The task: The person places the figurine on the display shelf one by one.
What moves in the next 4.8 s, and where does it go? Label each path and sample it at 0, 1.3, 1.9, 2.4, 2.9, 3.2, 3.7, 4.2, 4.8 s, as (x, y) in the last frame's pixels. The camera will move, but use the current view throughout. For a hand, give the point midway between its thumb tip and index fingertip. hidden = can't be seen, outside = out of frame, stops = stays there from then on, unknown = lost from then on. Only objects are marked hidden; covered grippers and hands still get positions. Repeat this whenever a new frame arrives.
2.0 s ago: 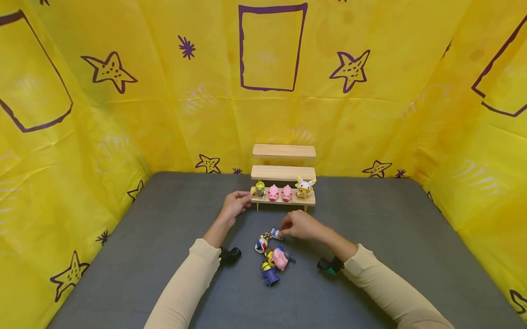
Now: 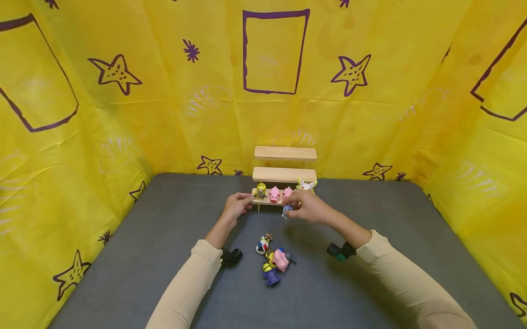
small blue and white figurine: (287, 211) (272, 170) (263, 168) stops
right hand: (281, 212) (265, 171) (257, 168) (256, 167) (259, 168) (261, 168) (273, 189) (275, 234) (273, 262)

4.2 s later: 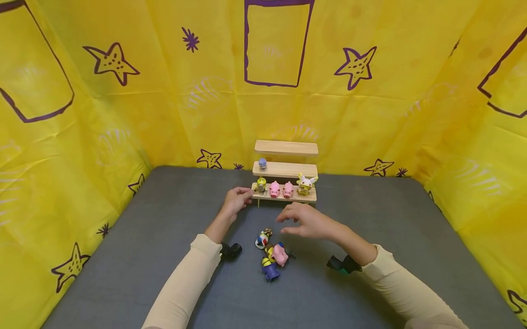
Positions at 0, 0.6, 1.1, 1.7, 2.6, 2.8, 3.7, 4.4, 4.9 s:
pink pig figurine: (280, 255) (280, 258) (292, 271) (294, 270) (290, 281) (290, 281) (294, 247) (291, 208) (291, 183)
right hand: (276, 230) (273, 258) (285, 276) (289, 273) (285, 286) (285, 287) (289, 252) (287, 211) (286, 185)

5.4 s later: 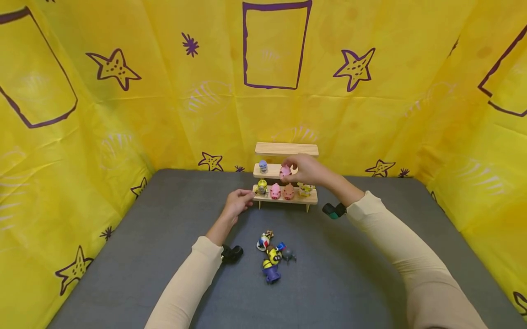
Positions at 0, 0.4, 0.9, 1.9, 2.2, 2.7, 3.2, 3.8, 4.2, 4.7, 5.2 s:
right hand: (279, 175) (272, 168) (271, 170) (285, 211) (286, 230) (286, 243) (283, 260) (282, 261) (283, 258) (283, 254) (286, 251)

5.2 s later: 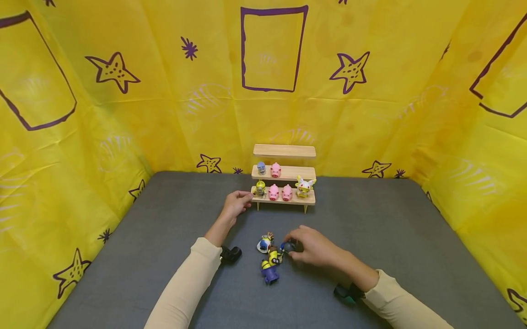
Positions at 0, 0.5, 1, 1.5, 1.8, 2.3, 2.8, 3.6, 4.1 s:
dark gray and blue figurine: (287, 247) (290, 239) (296, 222) (299, 204) (300, 195) (300, 183) (297, 170) (292, 166) (292, 167)
right hand: (285, 251) (289, 241) (293, 224) (296, 206) (298, 197) (296, 184) (295, 170) (287, 164) (289, 164)

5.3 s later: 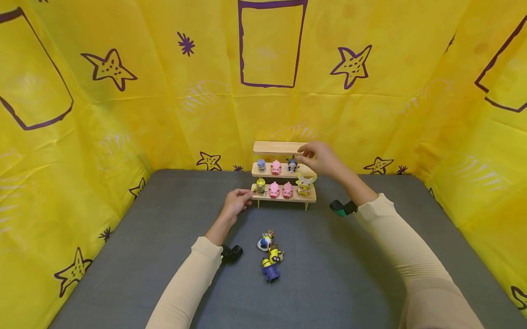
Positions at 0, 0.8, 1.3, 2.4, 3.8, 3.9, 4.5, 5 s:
yellow and black minion figurine: (276, 255) (276, 255) (276, 255) (283, 257) (284, 244) (285, 241) (292, 226) (296, 212)
right hand: (295, 156) (276, 220) (266, 248) (281, 259) (280, 245) (281, 243) (288, 230) (290, 214)

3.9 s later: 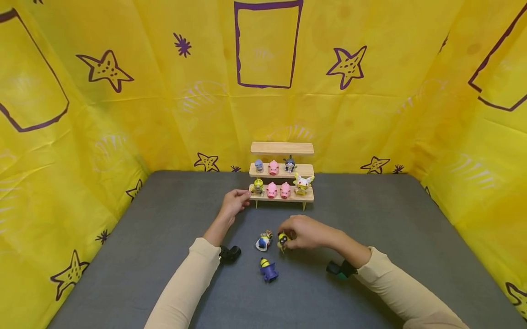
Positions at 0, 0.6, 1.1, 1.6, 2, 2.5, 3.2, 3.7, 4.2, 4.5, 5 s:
yellow and black minion figurine: (283, 241) (290, 225) (293, 212) (296, 198) (300, 181) (306, 165) stops
right hand: (279, 243) (286, 230) (288, 214) (292, 199) (296, 182) (302, 164) (306, 161) (305, 164) (305, 164) (308, 162) (310, 167)

